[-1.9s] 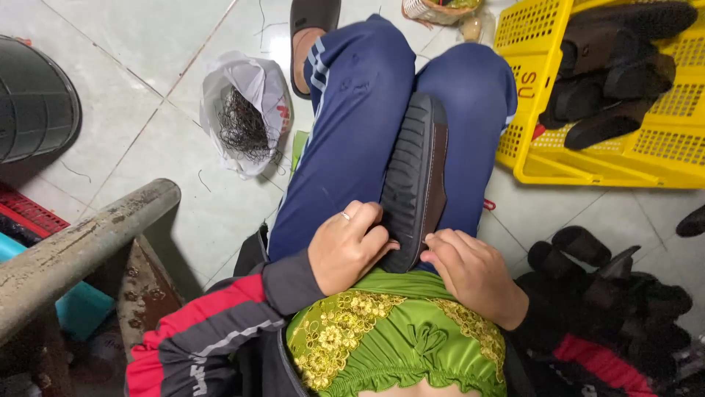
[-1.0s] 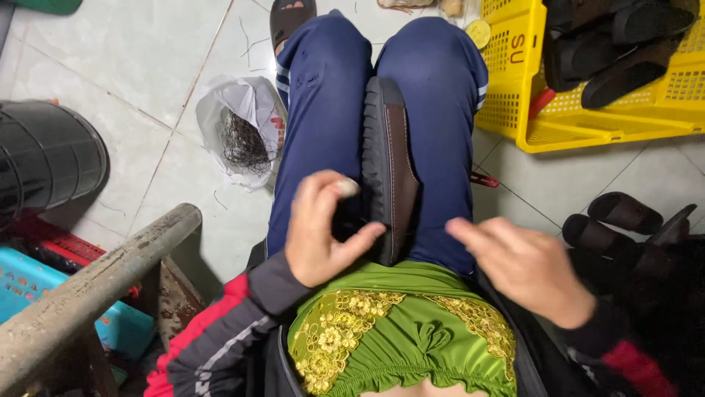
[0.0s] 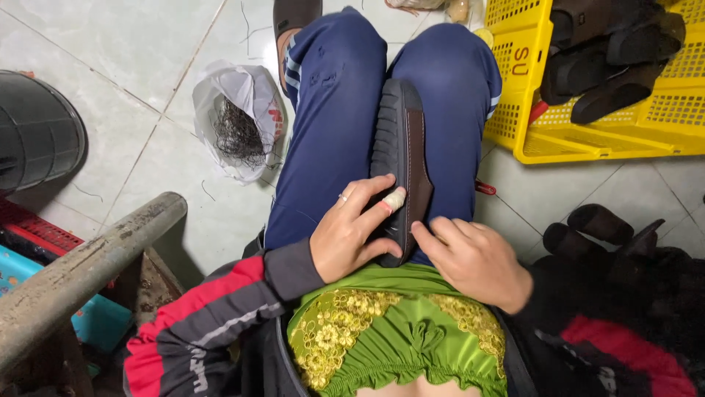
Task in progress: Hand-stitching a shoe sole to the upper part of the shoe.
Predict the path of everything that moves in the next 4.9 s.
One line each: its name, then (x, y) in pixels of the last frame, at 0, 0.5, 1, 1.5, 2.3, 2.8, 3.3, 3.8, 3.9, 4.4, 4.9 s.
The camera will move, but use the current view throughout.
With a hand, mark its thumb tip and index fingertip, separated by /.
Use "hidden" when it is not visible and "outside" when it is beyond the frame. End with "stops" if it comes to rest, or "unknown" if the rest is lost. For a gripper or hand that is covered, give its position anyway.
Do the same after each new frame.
brown sandal with black ribbed sole: (403, 171) (400, 172) (401, 175) (399, 175) (396, 171) (396, 170) (395, 187) (399, 185) (399, 185) (397, 180) (395, 180)
thin stitching thread: hidden hidden hidden hidden (309, 231) (408, 240) (388, 227) (364, 211) (344, 199) (375, 229) hidden
left hand: (405, 254)/(404, 188) (374, 259)/(387, 256) (378, 230)/(389, 198) (375, 268)/(364, 259) (398, 252)/(421, 219) (392, 261)/(402, 254) (376, 255)/(390, 266) (343, 150)/(344, 188) (303, 145)/(292, 130) (402, 255)/(389, 179) (403, 264)/(392, 178)
right hand: (429, 240)/(404, 222) (417, 243)/(416, 228) (416, 249)/(417, 229) (416, 246)/(408, 229) (487, 259)/(447, 233) (544, 234)/(537, 243) (432, 280)/(421, 260) (439, 258)/(422, 241) (442, 254)/(424, 225) (433, 243)/(409, 222) (412, 242)/(403, 228)

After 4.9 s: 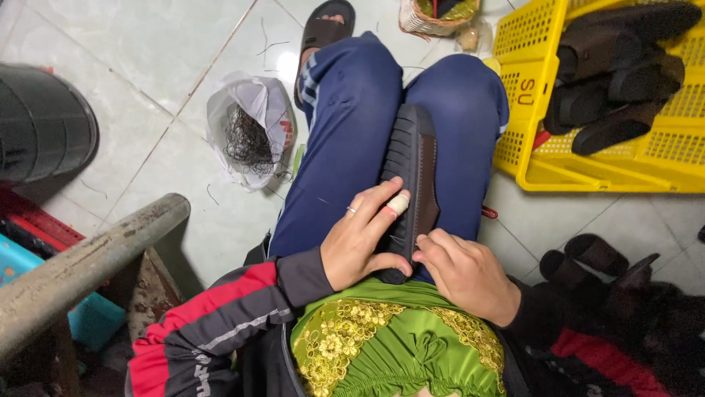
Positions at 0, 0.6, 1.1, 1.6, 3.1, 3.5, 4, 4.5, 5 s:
wooden-handled stitching awl: hidden hidden hidden (600, 262) hidden (425, 249) (438, 250) (451, 251) (509, 253)
thin stitching thread: hidden hidden (331, 235) (478, 231) (387, 235) (322, 221) (324, 222) (327, 223) (331, 226)
left hand: (413, 276)/(409, 190) (397, 260)/(393, 230) (413, 266)/(425, 254) (410, 274)/(405, 231) (404, 261)/(397, 190) (407, 266)/(374, 260) (389, 249)/(390, 244) (413, 265)/(410, 259) (421, 270)/(414, 262)
right hand: (422, 254)/(414, 240) (425, 256)/(421, 235) (462, 287)/(441, 264) (669, 250)/(662, 192) (451, 254)/(416, 234) (423, 257)/(416, 235) (454, 262)/(422, 234) (448, 258)/(444, 241) (508, 272)/(494, 261)

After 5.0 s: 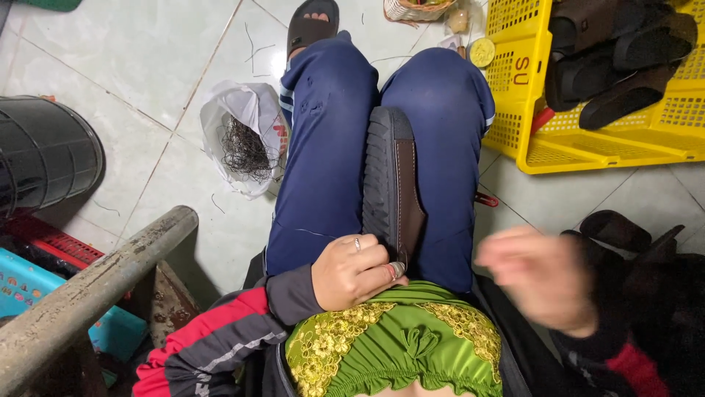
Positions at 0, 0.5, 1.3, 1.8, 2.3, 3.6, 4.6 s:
wooden-handled stitching awl: (499, 249) (569, 247) (451, 264) (444, 239) (438, 243) (472, 258) hidden
thin stitching thread: (316, 235) (443, 235) hidden hidden hidden hidden hidden
left hand: (408, 273)/(400, 266) (407, 278)/(413, 256) (366, 144)/(394, 163) (373, 233)/(369, 179) (396, 267)/(384, 186) (400, 258)/(411, 243) (400, 268)/(394, 268)
right hand: (500, 268)/(485, 258) (623, 218)/(617, 196) (422, 264)/(413, 255) (433, 251)/(406, 228) (430, 248)/(403, 231) (466, 274)/(431, 255) (505, 277)/(494, 265)

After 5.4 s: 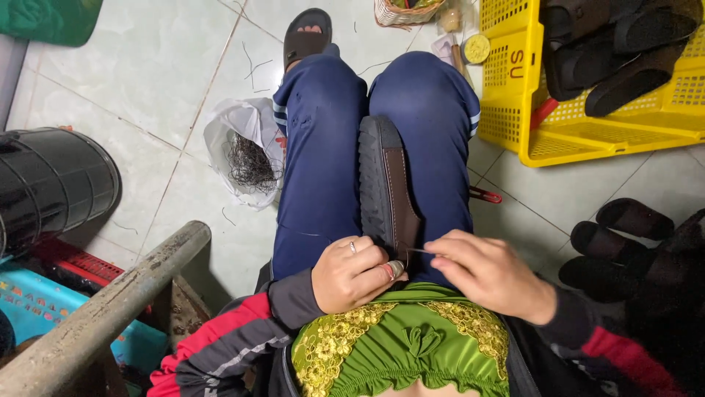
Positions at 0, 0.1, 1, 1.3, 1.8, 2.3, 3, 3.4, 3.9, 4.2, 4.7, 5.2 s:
wooden-handled stitching awl: (435, 254) (429, 251) (467, 276) (461, 251) hidden hidden hidden hidden (539, 202) (457, 236) (442, 249) (445, 255)
thin stitching thread: hidden hidden (416, 262) hidden hidden hidden (382, 246) (431, 216) (433, 234) (428, 236) (411, 246) (417, 238)
left hand: (403, 277)/(394, 274) (402, 274)/(391, 273) (361, 209)/(393, 233) (335, 158)/(369, 194) (403, 264)/(378, 179) (405, 273)/(381, 182) (376, 257)/(372, 231) (399, 256)/(409, 247) (401, 253)/(393, 232) (422, 242)/(412, 243) (398, 273)/(402, 260) (374, 259)/(370, 261)
right hand: (438, 260)/(426, 248) (434, 256)/(422, 244) (439, 278)/(428, 270) (428, 261)/(418, 236) (434, 245)/(410, 225) (418, 245)/(403, 227) (428, 250)/(406, 231) (456, 281)/(428, 259) (521, 198)/(546, 174) (458, 241)/(451, 226) (442, 258)/(434, 244) (463, 242)/(454, 204)

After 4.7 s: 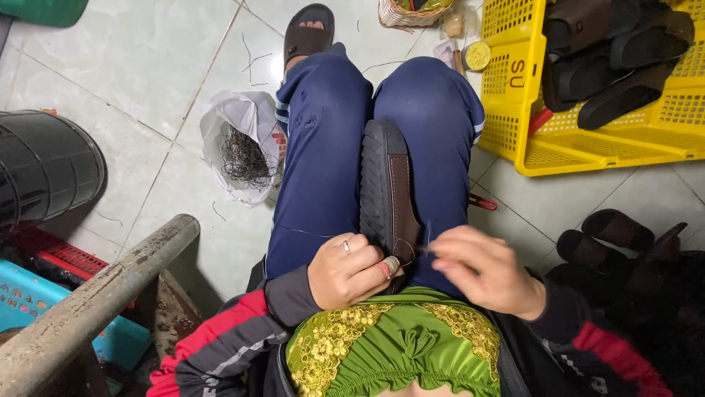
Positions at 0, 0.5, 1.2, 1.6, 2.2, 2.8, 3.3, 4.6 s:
wooden-handled stitching awl: (438, 254) (441, 260) (446, 268) (438, 234) hidden hidden (474, 250) (455, 247)
thin stitching thread: (408, 249) (414, 241) (377, 228) (355, 220) hidden hidden hidden (414, 241)
left hand: (395, 277)/(398, 264) (370, 262)/(366, 264) (347, 104)/(372, 131) (323, 209)/(334, 171) (390, 258)/(379, 186) (383, 248)/(373, 223) (396, 253)/(411, 232) (423, 257)/(401, 258)
right hand: (438, 262)/(430, 248) (459, 247)/(452, 209) (421, 271)/(411, 252) (436, 239)/(401, 225) (412, 241)/(399, 227) (413, 254)/(404, 230) (467, 263)/(427, 244) (423, 241)/(427, 226)

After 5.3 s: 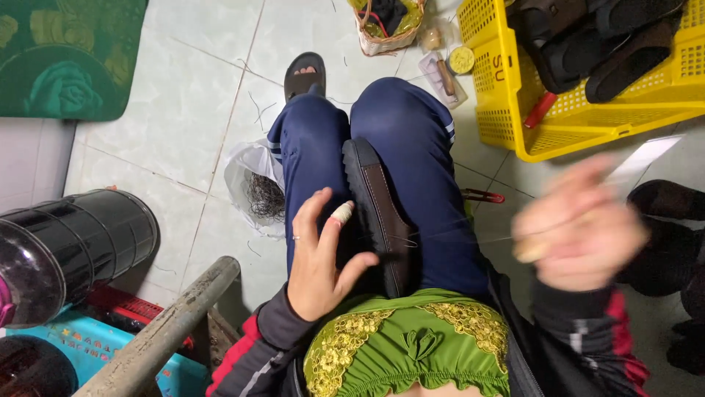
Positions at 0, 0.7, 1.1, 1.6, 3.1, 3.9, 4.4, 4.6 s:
brown sandal with black ribbed sole: (381, 217) (381, 217) (383, 224) (380, 223) (370, 232) (366, 227) stops
wooden-handled stitching awl: (531, 250) (451, 271) (452, 261) (438, 239) hidden hidden hidden (440, 247)
thin stitching thread: (452, 239) (396, 254) (354, 240) (316, 227) hidden hidden hidden (410, 249)
left hand: (379, 257)/(349, 205) (317, 222)/(341, 198) (326, 57)/(347, 60) (198, 181)/(185, 192) (383, 275)/(348, 207) (372, 263)/(364, 238) (393, 261)/(403, 238) (400, 264)/(398, 260)
right hand: (578, 223)/(600, 166) (426, 280)/(415, 271) (425, 267)/(413, 260) (430, 254)/(407, 228) (420, 256)/(408, 232) (403, 252)/(385, 231) (473, 268)/(428, 251) (440, 252)/(423, 239)

